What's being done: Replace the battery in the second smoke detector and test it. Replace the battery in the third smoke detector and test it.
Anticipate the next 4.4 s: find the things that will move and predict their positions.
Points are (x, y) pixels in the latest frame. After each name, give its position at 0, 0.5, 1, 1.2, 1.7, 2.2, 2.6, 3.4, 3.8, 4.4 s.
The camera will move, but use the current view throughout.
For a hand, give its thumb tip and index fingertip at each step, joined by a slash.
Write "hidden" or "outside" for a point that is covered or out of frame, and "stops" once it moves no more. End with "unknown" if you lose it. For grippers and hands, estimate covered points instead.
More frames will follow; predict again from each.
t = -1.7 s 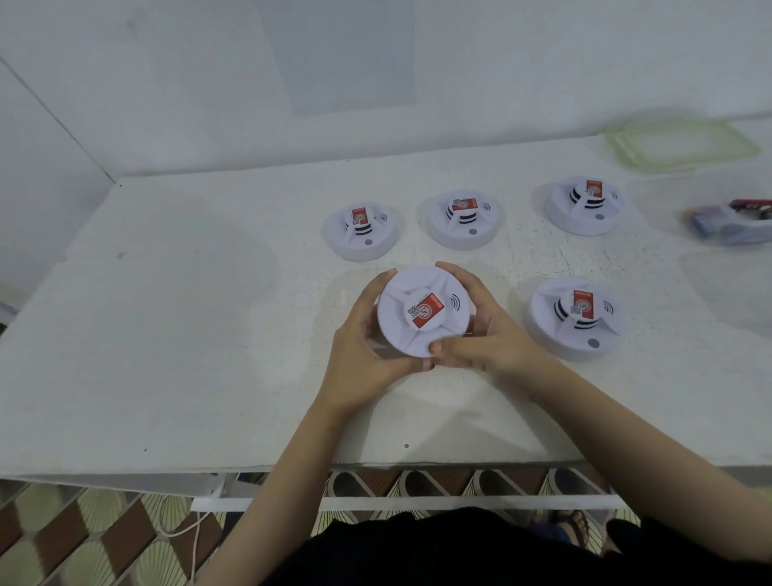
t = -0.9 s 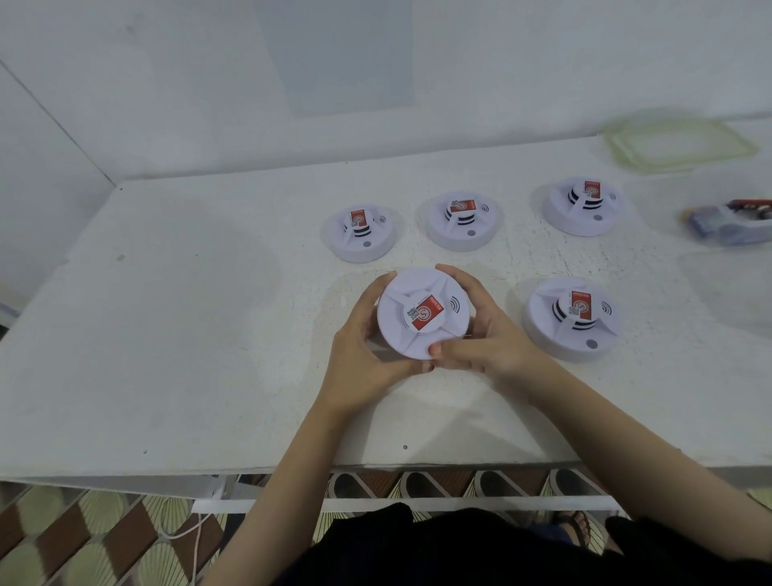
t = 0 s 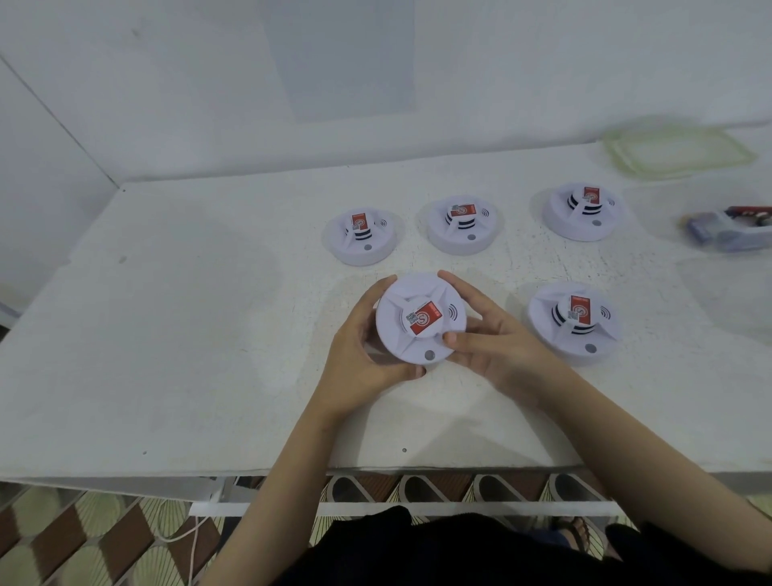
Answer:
white round smoke detector: (421, 318) (420, 320) (420, 321) (420, 321) (420, 321) (421, 322) (420, 322) (416, 326) stops
left hand: (429, 364)/(397, 288) (426, 365)/(392, 286) (429, 366)/(396, 287) (430, 367)/(396, 289) (429, 366)/(397, 288) (427, 366)/(396, 292) (428, 365)/(395, 290) (429, 361)/(400, 295) (424, 350)/(390, 289) (513, 281)/(517, 267)
right hand: (443, 343)/(432, 280) (446, 347)/(432, 281) (448, 349)/(431, 283) (449, 350)/(432, 284) (449, 350)/(432, 285) (449, 350)/(432, 285) (449, 349)/(432, 286) (439, 346)/(432, 292) (445, 345)/(443, 298) (561, 223)/(584, 176)

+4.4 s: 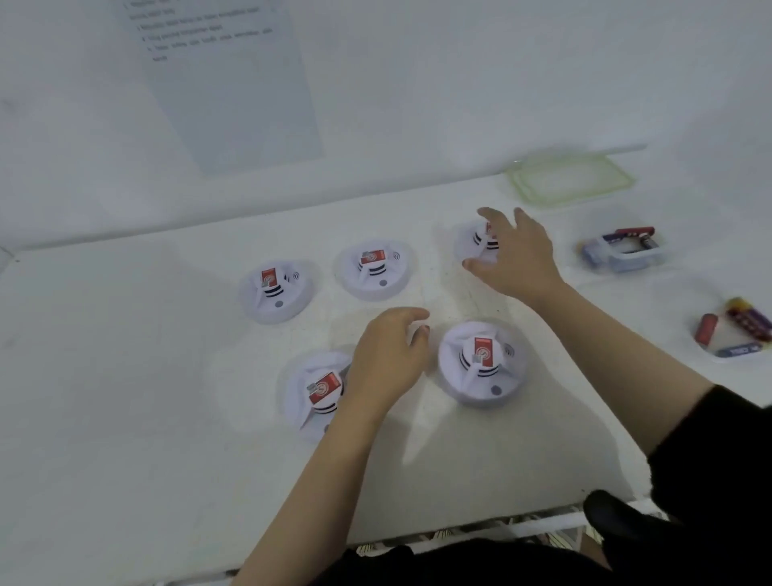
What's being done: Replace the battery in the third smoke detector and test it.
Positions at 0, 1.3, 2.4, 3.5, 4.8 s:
white round smoke detector: (478, 243) (503, 265) (500, 321) (524, 348) (527, 326)
white plastic mounting plate: hidden (501, 267) (497, 319) (522, 346) (528, 315)
left hand: (421, 327)/(426, 310) (510, 311)/(474, 234) (500, 381)/(485, 274) (528, 404)/(519, 302) (532, 372)/(525, 283)
right hand: (467, 261)/(483, 214) (520, 270)/(509, 222) (506, 364)/(479, 273) (546, 377)/(513, 314) (556, 345)/(526, 300)

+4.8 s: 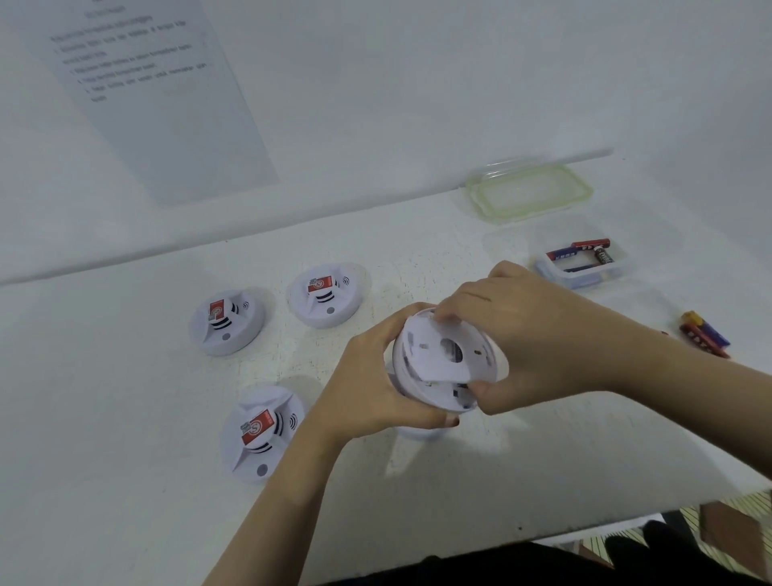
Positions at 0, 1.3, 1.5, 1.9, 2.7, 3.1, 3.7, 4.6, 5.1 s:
white round smoke detector: (439, 366) (503, 308) (539, 307) (590, 303) (648, 274) (643, 281) (633, 294) (679, 283) (678, 281)
white plastic mounting plate: (450, 349) (537, 330) stops
black Eveready AA battery: hidden (525, 304) (557, 301) (606, 295) (724, 254) (726, 309) (663, 362) stops
black Eveready AA battery: hidden (511, 306) (543, 306) (589, 303) (640, 277) (636, 282) (624, 294) (635, 292) (645, 292)
left hand: (454, 410)/(446, 316) (532, 365)/(487, 261) (562, 359)/(532, 259) (604, 347)/(599, 253) (673, 327)/(645, 221) (676, 332)/(625, 235) (671, 344)/(615, 250) (696, 329)/(720, 218) (697, 330)/(716, 220)
right hand: (470, 385)/(451, 332) (541, 302)/(524, 275) (556, 307)/(561, 277) (605, 304)/(617, 275) (734, 246)/(752, 222) (725, 313)/(730, 292) (728, 305)/(701, 292) (676, 313)/(640, 250) (701, 309)/(647, 272)

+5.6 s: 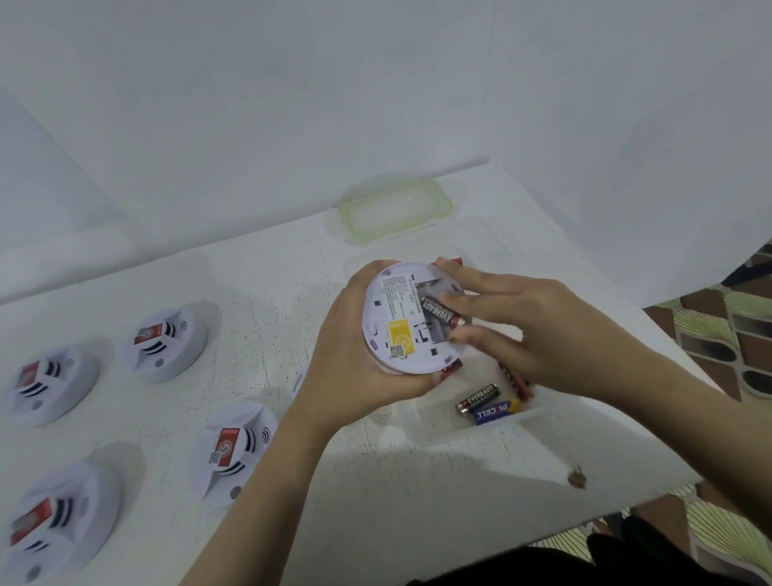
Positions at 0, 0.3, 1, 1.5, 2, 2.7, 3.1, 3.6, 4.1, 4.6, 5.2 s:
white round smoke detector: (415, 318) (381, 306) (386, 262) (393, 269) (400, 267) (395, 270) (375, 262) (355, 267) (370, 266) (358, 281) (360, 278)
black Eveready AA battery: (442, 313) (472, 366) (454, 392) stops
black Eveready AA battery: (452, 275) (452, 275) (435, 248) (423, 230) (423, 242) (422, 260) (397, 247) (374, 251) (389, 243) (384, 263) (383, 260)
red AA battery: (452, 262) (452, 262) (452, 262) (452, 262) (452, 262) (452, 262) (452, 262) (434, 253) (390, 258) (375, 276) (370, 270)
left hand: (451, 366)/(424, 262) (415, 355)/(375, 263) (416, 309)/(363, 227) (421, 313)/(375, 234) (424, 315)/(386, 230) (429, 309)/(382, 227) (413, 303)/(355, 227) (387, 302)/(333, 228) (408, 294)/(374, 220) (398, 319)/(341, 238) (390, 323)/(333, 228)
right hand: (452, 328)/(434, 296) (477, 340)/(465, 348) (454, 265)/(450, 252) (426, 236)/(420, 209) (425, 244)/(414, 221) (431, 240)/(407, 223) (455, 248)/(435, 240) (446, 247)/(438, 246) (404, 262)/(404, 256) (390, 294)/(376, 257) (382, 300)/(370, 213)

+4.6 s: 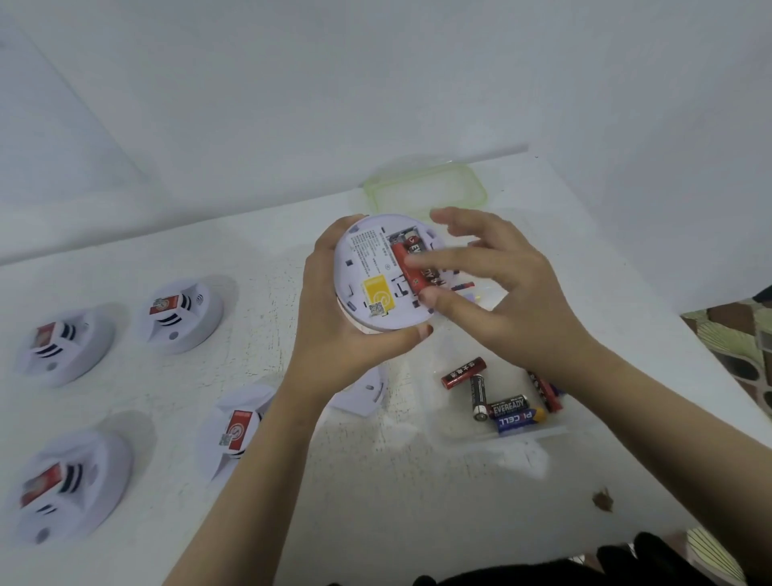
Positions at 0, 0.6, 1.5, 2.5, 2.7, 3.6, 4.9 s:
white round smoke detector: (390, 272) (393, 269) (264, 325) (110, 410) (103, 417) (71, 447) (28, 455)
white plastic mounting plate: (359, 393) (359, 393) (359, 393) (213, 353) (129, 410) (90, 438) (67, 438)
black Eveready AA battery: (421, 255) (423, 253) (298, 311) (145, 404) (140, 409) hidden hidden
red AA battery: (410, 269) (387, 261) (146, 356) outside hidden hidden hidden
left hand: (430, 317)/(374, 223) (422, 321)/(369, 213) (295, 389)/(232, 276) (127, 482)/(102, 344) (118, 489)/(104, 347) (75, 531)/(64, 365) (45, 535)/(34, 373)
right hand: (423, 289)/(411, 248) (416, 295)/(409, 199) (301, 297)/(287, 252) (178, 402)/(203, 319) (104, 467)/(97, 364) (61, 495)/(35, 389) outside/(78, 384)

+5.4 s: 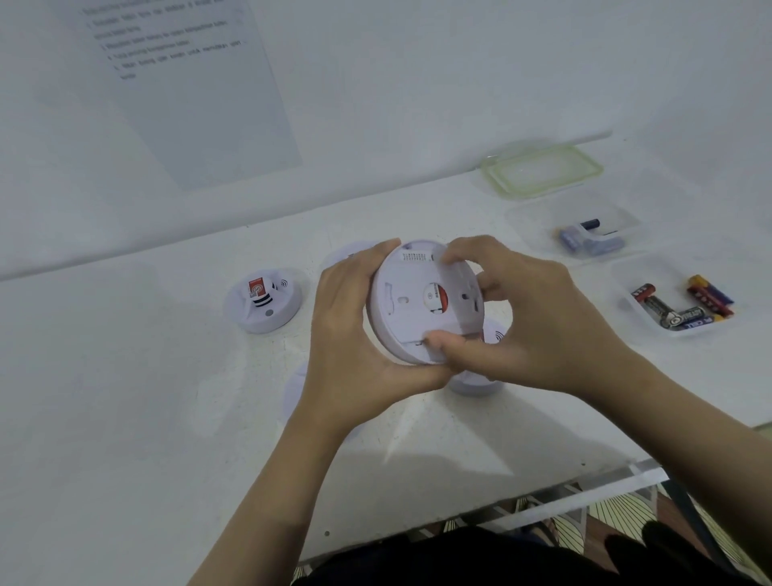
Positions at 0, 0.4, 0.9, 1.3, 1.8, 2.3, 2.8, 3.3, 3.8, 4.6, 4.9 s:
white round smoke detector: (426, 302) (444, 278) (458, 269) (476, 268) (474, 264) (473, 263) (471, 262) (460, 254) (458, 256) (456, 262) (457, 263)
white plastic mounting plate: (433, 298) (475, 273) hidden hidden hidden hidden hidden hidden hidden hidden hidden
left hand: (462, 349)/(403, 246) (476, 343)/(394, 219) (474, 324)/(414, 227) (488, 318)/(436, 229) (485, 317)/(445, 227) (484, 310)/(445, 229) (481, 310)/(442, 230) (469, 297)/(431, 224) (466, 295)/(428, 230) (465, 303)/(431, 240) (460, 303)/(427, 242)
right hand: (429, 338)/(436, 256) (456, 302)/(463, 187) (475, 302)/(470, 200) (489, 311)/(478, 213) (490, 301)/(475, 217) (487, 298)/(469, 219) (484, 296)/(466, 219) (470, 288)/(466, 215) (471, 287)/(466, 215) (480, 281)/(468, 233) (486, 274)/(471, 232)

